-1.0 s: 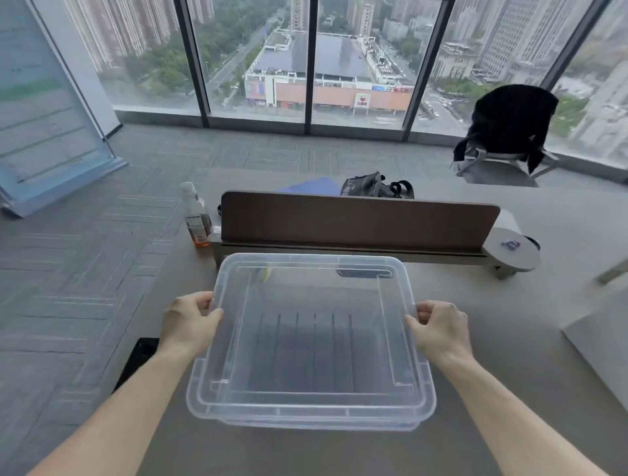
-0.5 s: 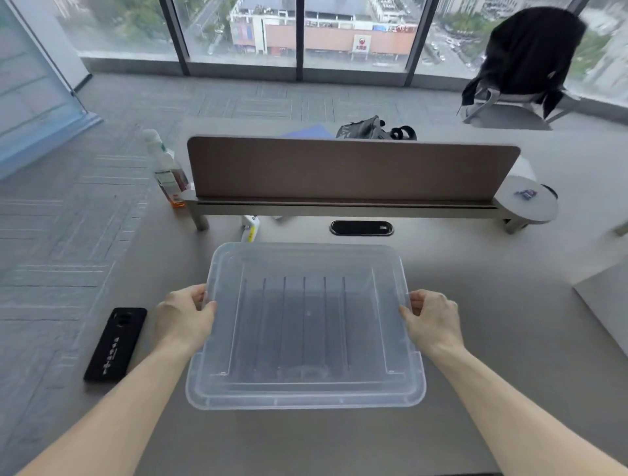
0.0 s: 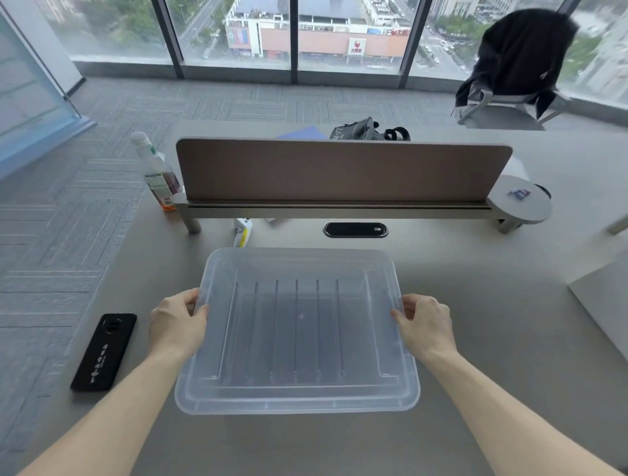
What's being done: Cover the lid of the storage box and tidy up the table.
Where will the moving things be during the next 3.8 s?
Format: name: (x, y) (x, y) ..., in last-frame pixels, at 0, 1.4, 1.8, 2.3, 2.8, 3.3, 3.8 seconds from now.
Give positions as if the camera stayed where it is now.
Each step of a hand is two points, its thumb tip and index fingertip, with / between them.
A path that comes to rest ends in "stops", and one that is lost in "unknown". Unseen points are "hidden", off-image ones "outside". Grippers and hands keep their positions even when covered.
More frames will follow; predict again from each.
black storage box latch: hidden (195, 316) (195, 311) (194, 305) (201, 303) (198, 311) (198, 311)
left hand: (205, 305)/(212, 296) (305, 313)/(292, 274) (222, 292)/(196, 263) (221, 296)/(201, 312) (216, 300)/(198, 297) (297, 296)/(285, 263) (298, 300)/(287, 264)
right hand: (394, 311)/(393, 312) (309, 317)/(322, 278) (364, 290)/(393, 253) (380, 298)/(393, 313) (383, 299)/(398, 293) (304, 298)/(317, 264) (304, 300)/(316, 267)

